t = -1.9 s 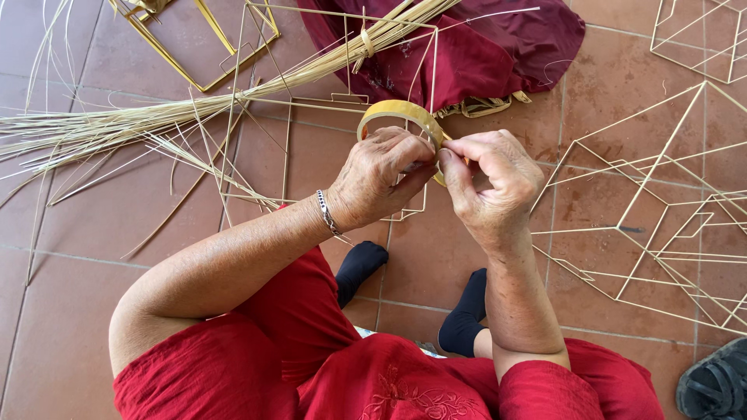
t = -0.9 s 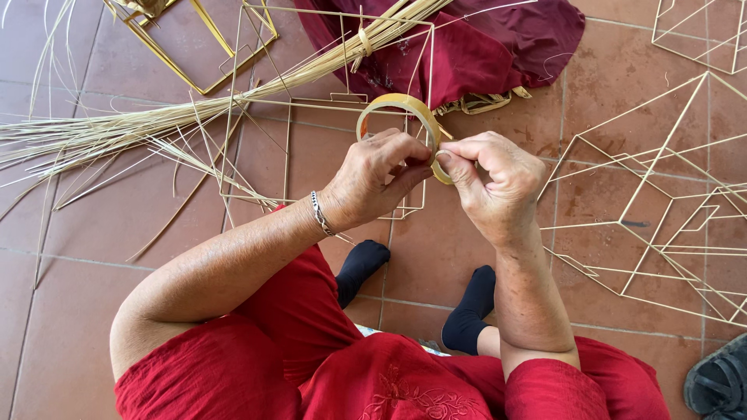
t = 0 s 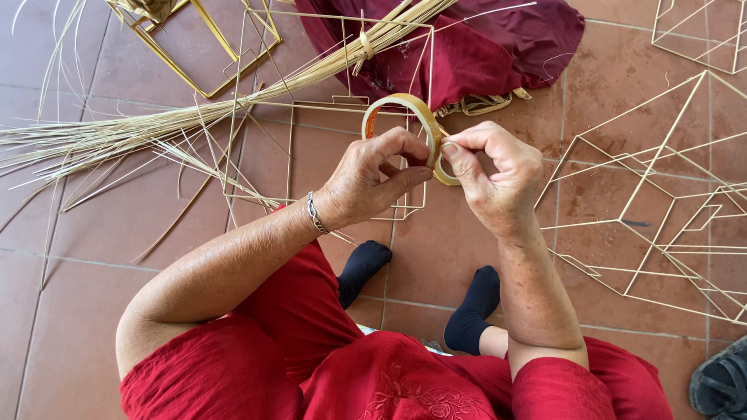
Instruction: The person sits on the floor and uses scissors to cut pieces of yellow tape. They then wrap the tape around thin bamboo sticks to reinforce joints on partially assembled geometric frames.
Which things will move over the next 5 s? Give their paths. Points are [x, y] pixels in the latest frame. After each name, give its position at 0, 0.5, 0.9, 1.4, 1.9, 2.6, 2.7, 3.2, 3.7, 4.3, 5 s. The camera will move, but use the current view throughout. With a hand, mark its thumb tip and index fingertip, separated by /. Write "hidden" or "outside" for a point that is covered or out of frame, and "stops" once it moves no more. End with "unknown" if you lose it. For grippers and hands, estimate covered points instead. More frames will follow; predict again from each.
thin yellow tape roll: [402, 132] [387, 134] [421, 115] [412, 128] [419, 133] [414, 136] [417, 139] [420, 145] [435, 136] [442, 130] [426, 119]
left hand: [427, 177]/[423, 159] [416, 175]/[417, 159] [408, 137]/[416, 125] [391, 144]/[406, 138] [395, 150]/[400, 150] [383, 142]/[395, 138] [382, 144]/[397, 143] [393, 153]/[393, 153] [403, 143]/[402, 129] [402, 140]/[402, 122] [391, 128]/[378, 125]
right hand: [449, 142]/[455, 143] [439, 144]/[442, 146] [446, 111]/[449, 84] [433, 119]/[432, 87] [437, 132]/[441, 104] [440, 126]/[455, 95] [432, 134]/[436, 98] [432, 148]/[427, 135] [440, 144]/[439, 122] [445, 140]/[444, 118] [420, 146]/[429, 127]

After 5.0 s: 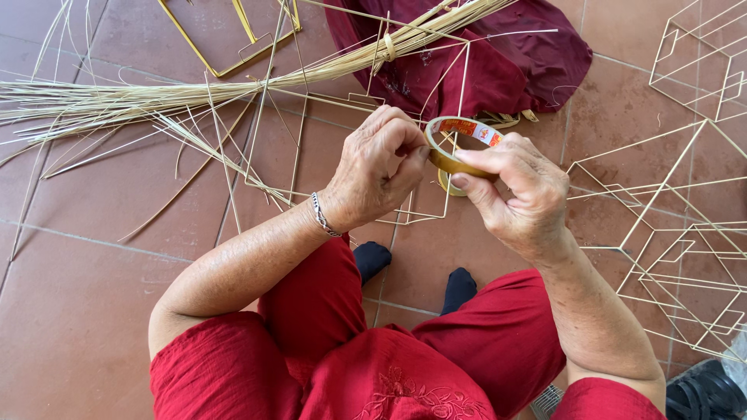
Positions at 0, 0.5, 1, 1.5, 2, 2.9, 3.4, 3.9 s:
thin yellow tape roll: [465, 147] [463, 172] [449, 153] [450, 135] [418, 173] [410, 204] [411, 205] [374, 184]
box-shaped bamboo frame: [365, 107] [365, 107] [365, 107] [365, 107] [365, 107] [365, 107] [366, 117] [382, 131]
left hand: [426, 148]/[415, 145] [421, 160]/[423, 156] [433, 151]/[436, 130] [419, 158]/[430, 147] [398, 178]/[409, 169] [414, 207]/[413, 199] [417, 219]/[423, 205] [373, 186]/[372, 182]
right hand: [452, 172]/[467, 155] [444, 180]/[439, 155] [483, 128]/[485, 125] [499, 105]/[495, 112] [453, 156]/[453, 159] [442, 201]/[440, 207] [442, 194]/[436, 191] [473, 190]/[471, 188]

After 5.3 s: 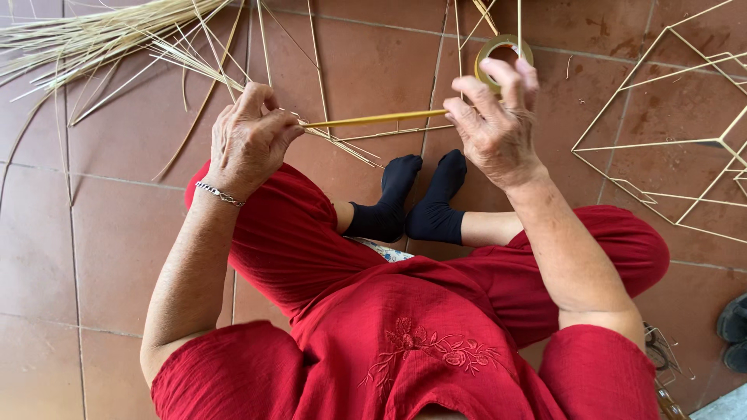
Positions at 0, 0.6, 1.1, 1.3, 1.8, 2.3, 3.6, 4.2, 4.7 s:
thin yellow tape roll: hidden [288, 163] [382, 166] [407, 186] [486, 167] [467, 187] [331, 162] [277, 159] hidden
box-shaped bamboo frame: [385, 47] [389, 44] [419, 37] [397, 41] [391, 52] [382, 60] [408, 57] [377, 64] [404, 59]
left hand: [303, 131]/[292, 121] [363, 165]/[350, 166] [451, 164]/[434, 173] [492, 180]/[467, 181] [501, 178]/[495, 146] [467, 224]/[468, 207] [317, 167]/[324, 167] [309, 158]/[273, 164] [319, 158]/[321, 146]
right hand: [451, 114]/[455, 107] [557, 21]/[557, 23] [497, 85]/[489, 100] [501, 74]/[492, 94] [502, 102]/[481, 115] [500, 93]/[481, 116] [529, 104]/[549, 67] [535, 108]/[557, 74] [470, 127]/[473, 117]

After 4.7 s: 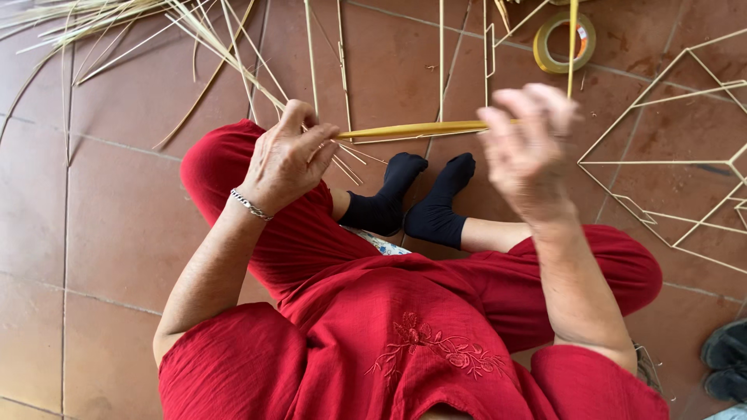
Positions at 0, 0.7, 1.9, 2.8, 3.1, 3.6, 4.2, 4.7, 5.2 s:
thin yellow tape roll: hidden hidden [369, 118] [484, 184] [518, 196] [535, 188] [524, 185] [500, 192] [497, 185]
box-shaped bamboo frame: [426, 52] [434, 52] [429, 49] [451, 51] [437, 64] [432, 60] [424, 56] stops
left hand: [331, 143]/[334, 132] [346, 155]/[335, 150] [403, 139]/[401, 126] [457, 219]/[462, 194] [499, 227]/[501, 214] [525, 212]/[515, 202] [508, 199]/[494, 196] [479, 211]/[472, 212] [471, 204]/[469, 195]
right hand: [484, 129]/[488, 118] [519, 111]/[541, 102] [496, 71]/[519, 60] [540, 152]/[516, 163] [556, 140]/[545, 158] [543, 165]/[538, 152] [535, 162]/[529, 160] [533, 153]/[530, 159] [532, 151]/[526, 158]

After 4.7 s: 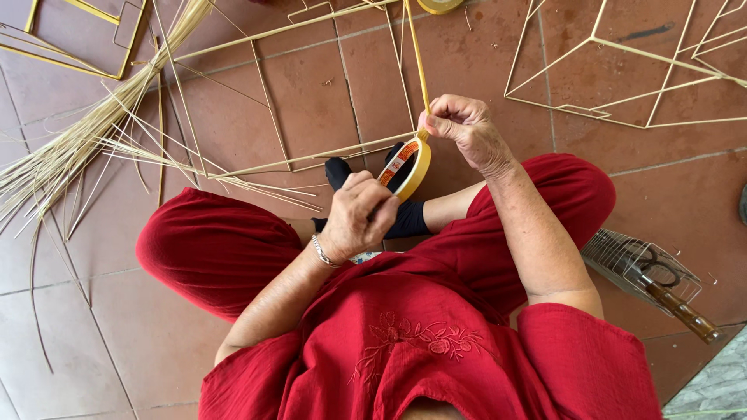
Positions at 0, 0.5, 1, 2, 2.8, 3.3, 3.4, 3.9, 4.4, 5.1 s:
thin yellow tape roll: [404, 171] [404, 164] [397, 166] [391, 159] [380, 158] [381, 178] [371, 180] [366, 187] [390, 202] [400, 213]
black scissors: hidden hidden hidden [597, 244] [466, 230] [455, 211] [446, 213] [618, 246] hidden hidden
box-shaped bamboo frame: [298, 82] [300, 81] [317, 104] stops
left hand: [394, 198]/[387, 202] [390, 193]/[384, 186] [425, 186]/[416, 166] [394, 161]/[389, 130] [372, 147]/[372, 137] [374, 186]/[372, 178] [361, 186]/[360, 177] [339, 174]/[348, 166] [356, 182]/[360, 178] [361, 190]/[365, 185]
right hand: [426, 117]/[429, 123] [424, 117]/[425, 124] [674, 207]/[652, 210] [584, 246]/[603, 244] [516, 242]/[436, 233] [487, 217]/[430, 210] [475, 223]/[427, 216] [606, 260]/[609, 214] [534, 250]/[540, 251] [424, 242]/[443, 206]

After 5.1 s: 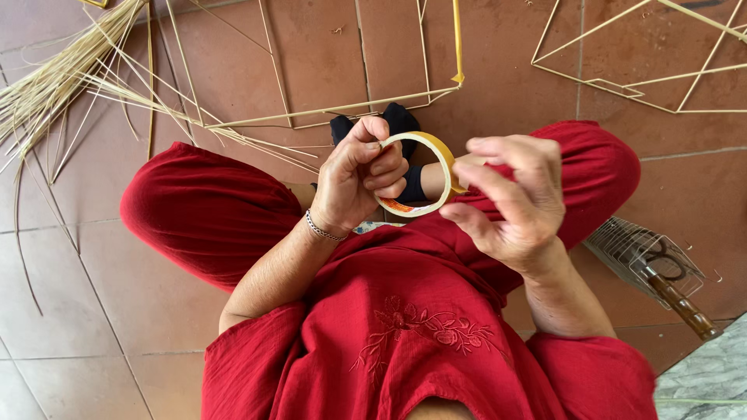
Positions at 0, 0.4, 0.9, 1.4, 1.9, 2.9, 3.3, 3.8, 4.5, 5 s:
thin yellow tape roll: [413, 174] [409, 175] [402, 169] [304, 123] [149, 180] [115, 174] stops
box-shaped bamboo frame: [324, 49] [324, 49] [324, 49] [324, 49] [353, 23] [322, 54] [318, 29] outside outside [280, 4]
left hand: [373, 144]/[378, 137] [375, 149]/[380, 142] [355, 140]/[347, 136] [254, 123]/[253, 91] [103, 169]/[100, 162] [151, 147]/[143, 134] [412, 144]/[416, 108] [483, 105]/[490, 86] [486, 91]/[461, 97] [355, 50]/outside
right hand: [442, 205]/[468, 165] [441, 170]/[458, 169] [437, 179]/[452, 176] [518, 163]/[494, 153] [517, 70]/[511, 87] [515, 70]/[508, 71] [495, 122]/[490, 90] outside outside [515, 30]/[482, 11]

